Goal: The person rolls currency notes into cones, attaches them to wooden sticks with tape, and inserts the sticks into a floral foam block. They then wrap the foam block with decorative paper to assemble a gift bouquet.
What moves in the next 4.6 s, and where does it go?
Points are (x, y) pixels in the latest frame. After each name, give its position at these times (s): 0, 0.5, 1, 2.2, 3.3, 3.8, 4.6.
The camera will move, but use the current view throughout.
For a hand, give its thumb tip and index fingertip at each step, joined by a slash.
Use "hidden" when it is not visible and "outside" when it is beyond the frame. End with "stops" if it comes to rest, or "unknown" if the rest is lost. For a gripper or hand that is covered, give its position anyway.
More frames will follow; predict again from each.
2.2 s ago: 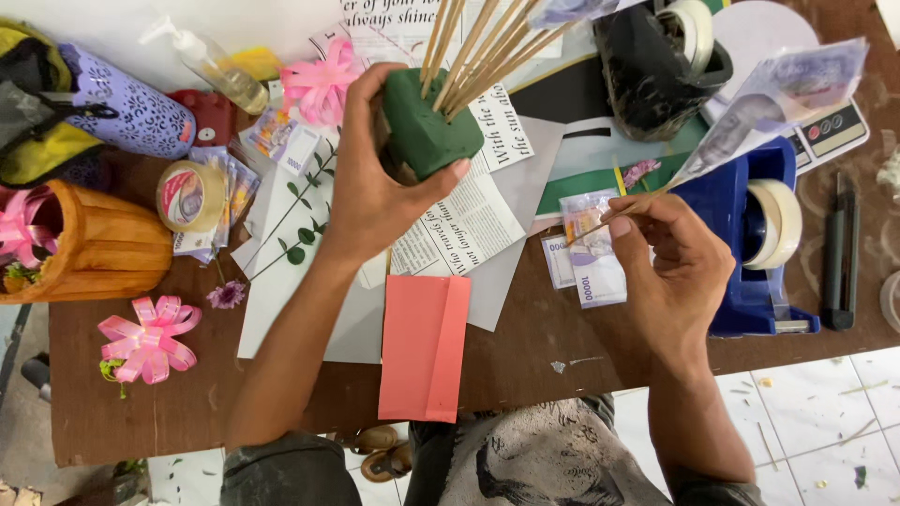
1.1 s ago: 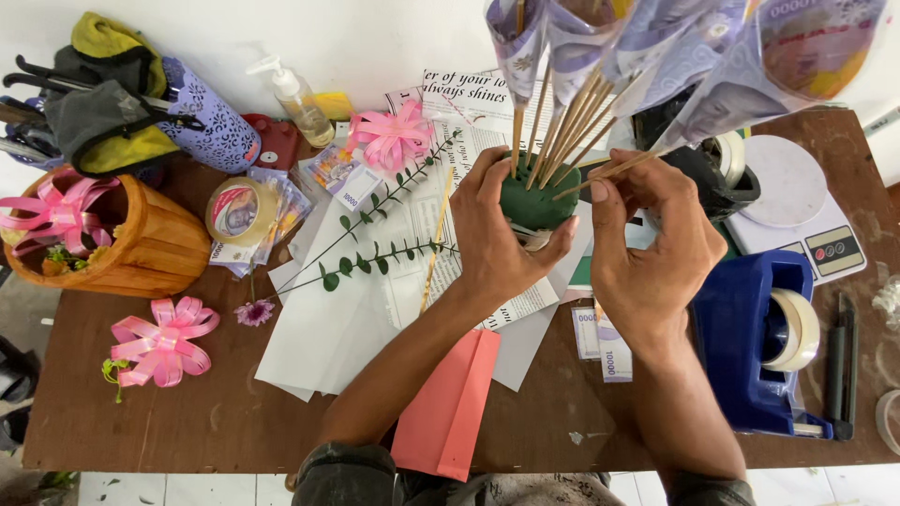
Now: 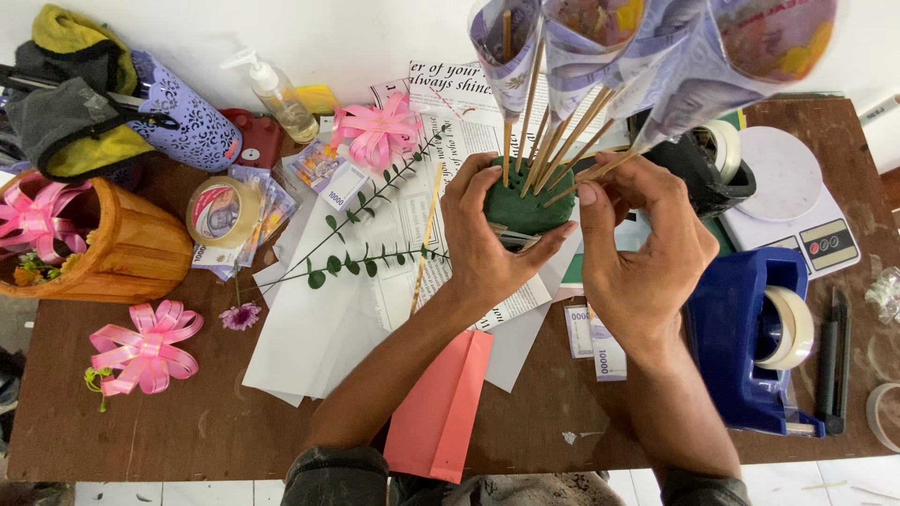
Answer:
banknote cone on a wooden stick: (717, 77) (707, 74) (684, 80) (659, 79) (660, 93) stops
left hand: (572, 227)/(495, 169) (568, 226)/(492, 169) (560, 221)/(487, 167) (552, 219)/(482, 168) (565, 226)/(484, 168) stops
right hand: (593, 181)/(608, 169) (587, 181)/(597, 173) (577, 178)/(581, 168) (561, 183)/(568, 174) (565, 188)/(572, 177) (560, 184)/(562, 190) (552, 187)/(562, 197)

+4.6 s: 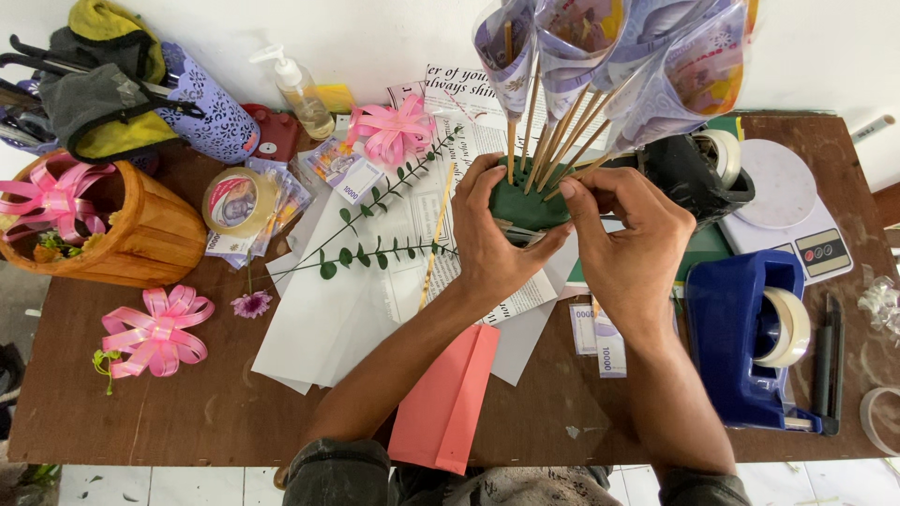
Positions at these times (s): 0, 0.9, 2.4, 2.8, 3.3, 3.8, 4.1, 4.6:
green floral foam block with sticks: (530, 201) (538, 206) (610, 365) (619, 372) stops
banknote in clear plastic sleeve: (610, 343) (634, 333) (627, 298) stops
left hand: (573, 221)/(502, 166) (565, 211)/(508, 134) (382, 275)/(387, 269) (398, 254)/(390, 241) (372, 222)/(361, 186) (336, 211)/(329, 188) (351, 216)/(347, 198) (361, 220)/(360, 204)
right hand: (571, 177)/(580, 187) (670, 362)/(671, 355) (588, 386)/(632, 353) (658, 437)/(690, 416) (759, 440)/(821, 463) (743, 403)/(800, 420) (739, 403)/(823, 420) (735, 413)/(819, 425)

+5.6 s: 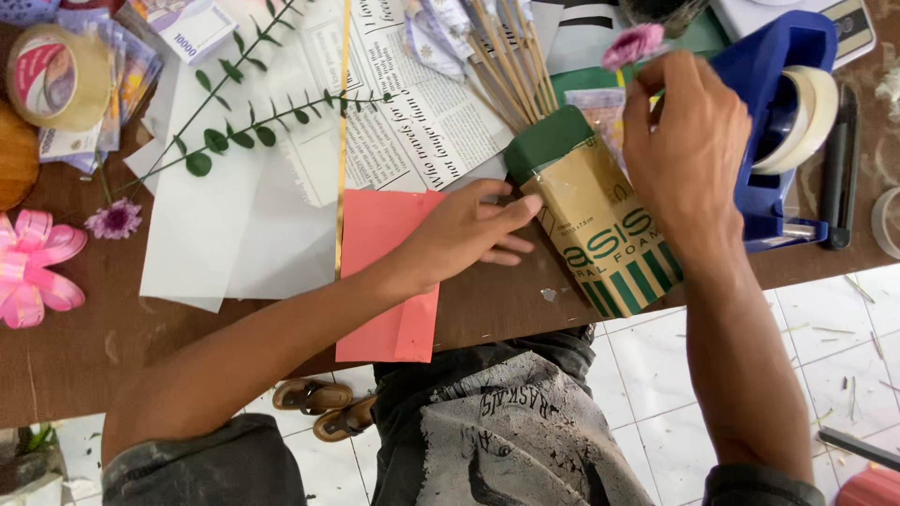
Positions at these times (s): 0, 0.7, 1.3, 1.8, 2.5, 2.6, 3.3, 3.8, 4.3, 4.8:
green floral foam block with sticks: (593, 211) (586, 227) (568, 162) stops
pink flower with stem: (634, 46) (701, 31) (770, 9) (720, 24) hidden hidden hidden hidden hidden hidden
left hand: (532, 201)/(520, 188) (572, 199)/(564, 174) (548, 218)/(522, 148) (546, 216)/(523, 133) (542, 212)/(516, 134) (543, 211)/(518, 132) (544, 211)/(517, 129) (543, 212)/(516, 136) (547, 212)/(515, 140) (548, 218)/(519, 138)
right hand: (643, 82)/(651, 93) (657, 76)/(665, 80) (716, 40)/(711, 45) (692, 81)/(702, 96) (673, 56)/(703, 128) (680, 54)/(700, 92) (751, 36)/(737, 58) (754, 20)/(737, 65) (769, 13)/(768, 18) (720, 51)/(746, 43)

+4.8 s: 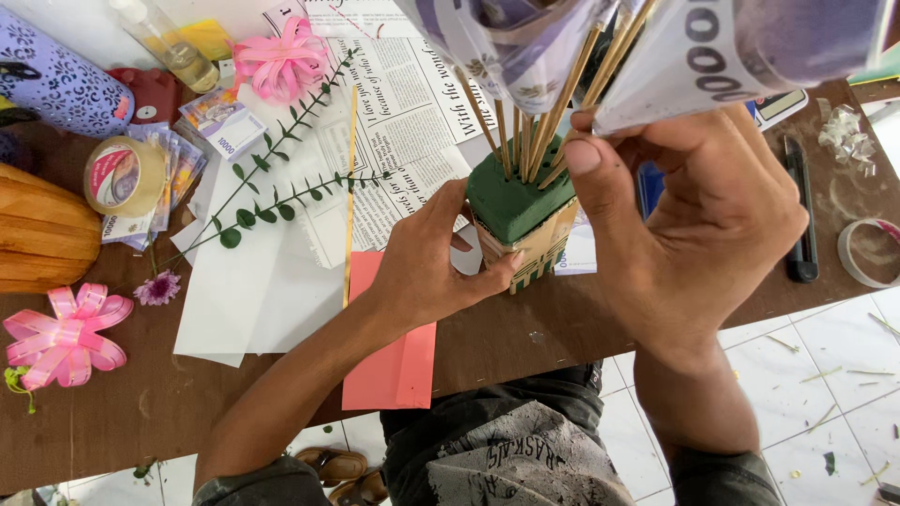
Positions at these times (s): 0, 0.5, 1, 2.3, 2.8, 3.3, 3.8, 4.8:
green floral foam block with sticks: (523, 214) (528, 217) (529, 220) (534, 237) (546, 253) (496, 191) stops
coral pink envelope: (390, 353) (390, 353) (390, 353) (390, 353) (433, 308) (423, 312) stops
newsprint wrapping sheet reading 'Who travels': (391, 197) (391, 197) (391, 197) (391, 197) (391, 197) (391, 197) (387, 198) (386, 220)
translucent white sheet with gold edge: (264, 270) (264, 270) (264, 270) (264, 270) (264, 270) (228, 243) (200, 235) (174, 218)
left hand: (515, 261)/(486, 198) (518, 261)/(487, 205) (517, 262)/(491, 198) (479, 271)/(464, 186) (449, 387)/(436, 325) (344, 291)/(325, 248) (329, 286)/(307, 244) (367, 273)/(352, 226)
right hand: (573, 138)/(598, 130) (599, 142)/(622, 119) (581, 147)/(616, 119) (556, 265)/(585, 186) (582, 252)/(592, 218) (472, 249)/(483, 215) (444, 215)/(468, 168) (431, 170)/(417, 124)

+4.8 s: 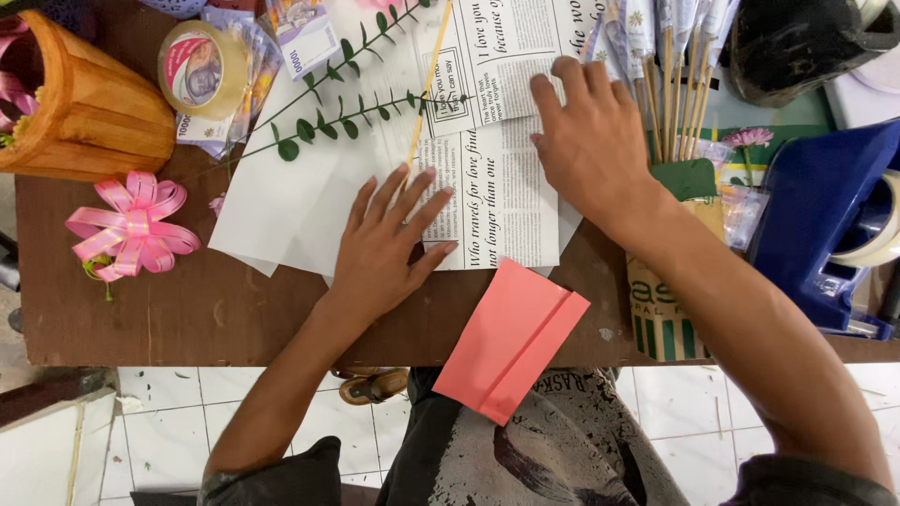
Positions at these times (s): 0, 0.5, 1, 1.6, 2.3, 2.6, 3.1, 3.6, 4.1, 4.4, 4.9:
coral pink envelope: (510, 340) (510, 326) (523, 284) (477, 277) stops
newsprint wrapping sheet with grey-brown back: (532, 59) (526, 47) (513, 2) (470, 95) (482, 140) (472, 130) (489, 142) (488, 140) (496, 132) (498, 131) (493, 148)
newsprint wrapping sheet reading 'Who travels': (492, 197) (534, 50) stops
left hand: (455, 241)/(450, 190) (495, 315)/(506, 253) (497, 341)/(534, 300) (467, 307)/(478, 297) (462, 246)/(477, 236) (453, 237)/(476, 223) (437, 203)/(449, 198) (454, 208)/(463, 190) (499, 240)/(507, 213) (503, 251)/(509, 203) (459, 200)/(463, 162)
right hand: (538, 136)/(542, 84) (533, 102)/(525, 103) outside (597, 160)/(584, 174) (512, 292)/(518, 259) (527, 283)/(531, 264) (547, 275)/(543, 271) (530, 265)/(532, 238) (510, 247)/(535, 205) (509, 250)/(524, 205) (529, 255)/(548, 218)

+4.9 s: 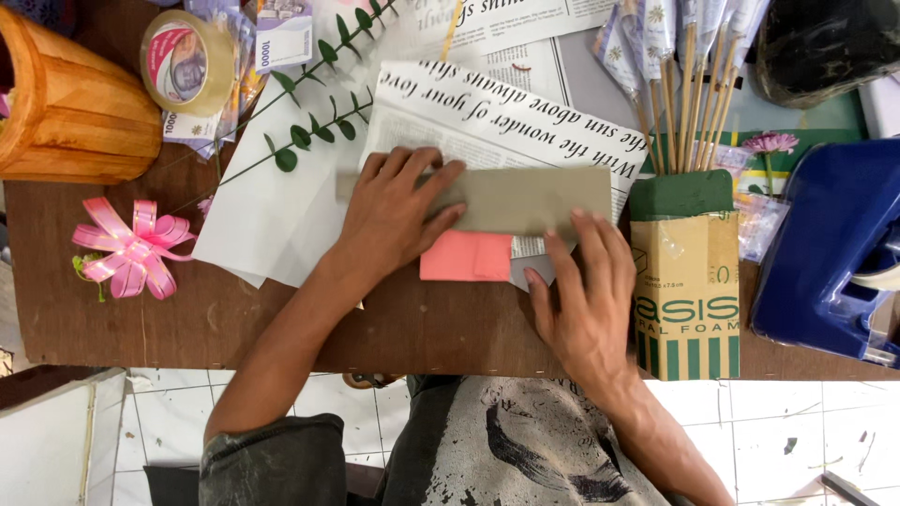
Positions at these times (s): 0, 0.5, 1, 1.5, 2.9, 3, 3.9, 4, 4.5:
green floral foam block with sticks: (685, 274) (685, 274) (685, 274) (685, 274) (685, 274) (685, 274) (685, 274) (685, 274) (704, 285)
newsprint wrapping sheet with grey-brown back: (492, 157) (482, 194) (472, 203) (458, 199) (454, 200) (455, 202) (460, 211) (449, 199) (498, 194)
left hand: (457, 207)/(461, 168) (472, 307)/(483, 263) (393, 229)/(425, 199) (460, 318)/(463, 288) (446, 275)/(448, 252) (424, 249)/(425, 207) (409, 273)/(401, 252) (404, 271)/(395, 257) (501, 258)/(490, 234)
right hand: (528, 270)/(548, 233) (546, 277)/(535, 272) (535, 263)/(544, 269) (525, 237)/(536, 239) (480, 276)/(510, 214) (483, 275)/(512, 215) (497, 322)/(520, 250) (571, 354)/(614, 297) (678, 345)/(769, 307)

